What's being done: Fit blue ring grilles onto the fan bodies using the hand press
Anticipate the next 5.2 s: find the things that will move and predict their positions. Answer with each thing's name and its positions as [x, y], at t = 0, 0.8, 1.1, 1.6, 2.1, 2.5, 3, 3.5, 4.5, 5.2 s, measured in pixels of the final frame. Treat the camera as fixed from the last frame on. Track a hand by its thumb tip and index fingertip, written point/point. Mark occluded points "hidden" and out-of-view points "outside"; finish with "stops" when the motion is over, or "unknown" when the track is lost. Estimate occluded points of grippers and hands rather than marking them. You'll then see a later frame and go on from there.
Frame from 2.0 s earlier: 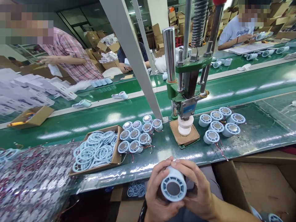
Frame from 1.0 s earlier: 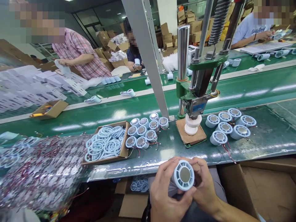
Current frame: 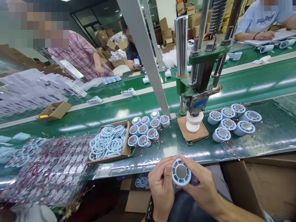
light blue fan body: [181, 173] [185, 175] [183, 175] [184, 179] [186, 173] [186, 174] [184, 174] [182, 174] [184, 169] [178, 152]
blue ring grille: [181, 173] [185, 174] [183, 174] [184, 179] [186, 173] [187, 174] [184, 174] [182, 174] [184, 169] [177, 151]
left hand: [170, 162]/[180, 160] [193, 186]/[179, 159] [190, 188]/[176, 159] [189, 198]/[178, 163] [190, 184]/[180, 160] [190, 184]/[180, 161] [190, 188]/[181, 161] [170, 162]/[180, 162] [189, 179]/[183, 157] [181, 157]/[176, 143]
right hand: [176, 178]/[179, 156] [177, 183]/[181, 155] [179, 183]/[184, 155] [184, 181]/[195, 161] [180, 180]/[189, 155] [179, 181]/[183, 154] [180, 179]/[185, 156] [181, 174]/[182, 157] [180, 173]/[181, 155] [183, 157]/[177, 145]

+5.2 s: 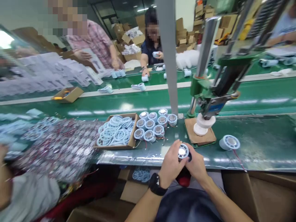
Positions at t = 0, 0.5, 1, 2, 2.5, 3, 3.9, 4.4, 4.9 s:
light blue fan body: [183, 152] [185, 151] [186, 150] [187, 154] [182, 155] [183, 155] [189, 164] [188, 164] [189, 134]
blue ring grille: [183, 150] [136, 173] hidden hidden hidden hidden hidden hidden hidden
blue ring grille: hidden hidden [122, 136] [171, 151] [182, 154] [183, 154] [189, 164] [188, 165] [190, 132]
press lever with red knob: [271, 28] [271, 28] [271, 28] [271, 28] [271, 28] [271, 28] [271, 28] [271, 28] [281, 15]
left hand: [187, 157]/[183, 143] [145, 167]/[143, 164] [126, 131]/[124, 129] [171, 156]/[169, 147] [183, 159]/[176, 142] [185, 159]/[181, 145] [195, 175]/[185, 150] [194, 176]/[184, 151] [195, 139]/[188, 127]
right hand: [187, 158]/[183, 145] [183, 155]/[184, 145] [184, 154]/[185, 143] [187, 158]/[186, 147] [187, 159]/[186, 145] [187, 157]/[182, 146] [189, 166]/[207, 144] [190, 165]/[210, 148] unknown

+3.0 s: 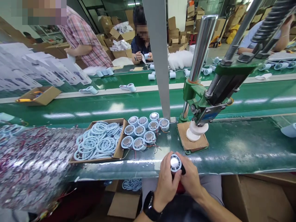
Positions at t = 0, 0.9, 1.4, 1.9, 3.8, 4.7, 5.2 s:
light blue fan body: [175, 163] [181, 178] [179, 179] [180, 141] [234, 138] stops
light blue fan body: [150, 138] [150, 138] [150, 138] [150, 138] [152, 141] [172, 148] [176, 160]
blue ring grille: [175, 162] [181, 178] [179, 179] [180, 139] hidden [236, 136] [236, 136]
blue ring grille: hidden hidden hidden hidden hidden [99, 140] [142, 163]
press lever with red knob: [266, 34] [266, 34] [266, 34] [273, 23] [268, 32] stops
left hand: [177, 168]/[173, 154] [188, 193]/[177, 164] [187, 196]/[175, 165] [187, 148]/[180, 134] [153, 144]/[153, 135] [104, 142]/[106, 138] [138, 155]/[140, 151]
right hand: [179, 166]/[174, 154] [181, 183]/[200, 159] [183, 181]/[203, 165] unknown

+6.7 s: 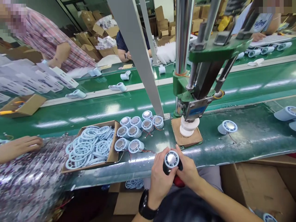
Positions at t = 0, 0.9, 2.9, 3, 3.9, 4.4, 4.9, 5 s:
light blue fan body: [172, 160] [179, 176] [187, 128] [187, 128] [212, 130] [218, 130] stops
light blue fan body: [136, 146] [136, 146] [146, 149] [156, 151] [163, 143] [161, 143] [174, 158] [173, 158]
blue ring grille: [172, 158] [179, 177] hidden hidden [213, 128] [220, 128] stops
blue ring grille: hidden hidden hidden hidden [101, 144] [152, 161] [155, 157] [154, 154]
press lever with red knob: [252, 18] [252, 18] hidden hidden outside stops
left hand: [171, 164]/[169, 149] [186, 186]/[163, 158] [149, 150]/[152, 143] [157, 151]/[163, 145] [99, 146]/[100, 138] [147, 156]/[151, 148] [156, 162]/[150, 148] [156, 159]/[149, 148]
right hand: [177, 163]/[175, 145] [182, 182]/[195, 157] unknown

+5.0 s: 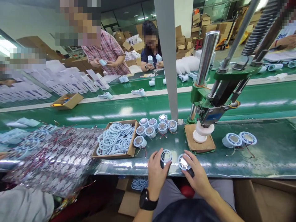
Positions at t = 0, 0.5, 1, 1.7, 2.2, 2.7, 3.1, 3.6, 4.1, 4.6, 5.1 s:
light blue fan body: [184, 162] [182, 162] [181, 162] [192, 135] [201, 134] [201, 134] [203, 136] [224, 144] [228, 143] stops
light blue fan body: [173, 126] [173, 126] [173, 126] [173, 126] [173, 126] [175, 138] [175, 144] [173, 144] [173, 144] [184, 161] [181, 162]
blue ring grille: [234, 139] [234, 139] [234, 139] [234, 139] [234, 139] [234, 139] [234, 139] [227, 143] [229, 141] stops
blue ring grille: [166, 156] [183, 160] [182, 160] [193, 133] hidden hidden hidden [225, 142] [229, 141] stops
blue ring grille: hidden hidden hidden hidden hidden hidden hidden [115, 144] [165, 158] [165, 155] [182, 159]
press lever with red knob: [268, 38] [268, 38] [268, 38] hidden hidden [294, 38] [269, 39] stops
left hand: [167, 161]/[162, 149] [180, 166]/[178, 151] [182, 166]/[175, 151] [199, 140]/[195, 127] [184, 131]/[183, 121] [175, 141]/[180, 134] [174, 140]/[172, 132] [115, 147]/[120, 145] [161, 154]/[165, 153] [164, 160]/[165, 147] [179, 166]/[179, 148]
right hand: [185, 168]/[180, 156] [186, 168]/[187, 148] [185, 167]/[182, 150] unknown

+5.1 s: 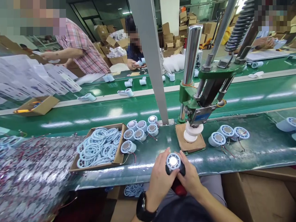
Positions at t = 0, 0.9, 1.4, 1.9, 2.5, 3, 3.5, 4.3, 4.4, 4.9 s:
light blue fan body: [173, 163] [171, 164] [178, 179] [179, 186] [179, 184] [177, 183] [171, 161] [174, 161] stops
blue ring grille: [173, 161] [172, 161] [179, 179] [180, 188] [180, 185] [179, 185] [171, 159] [128, 190] hidden hidden
left hand: [171, 167]/[170, 149] [174, 166]/[164, 153] [187, 187]/[171, 163] [192, 202]/[166, 166] [192, 196]/[165, 162] [190, 193]/[162, 160] [174, 164]/[169, 151] [131, 183]/[128, 182] [116, 185]/[118, 185] [95, 150]/[98, 146]
right hand: [180, 168]/[180, 151] [180, 167]/[173, 152] [187, 180]/[197, 164] [187, 192]/[202, 171] [185, 189]/[196, 164] [185, 190]/[195, 164] [179, 163]/[173, 146] [177, 163]/[174, 149] [177, 163]/[174, 149] [179, 164]/[177, 150]

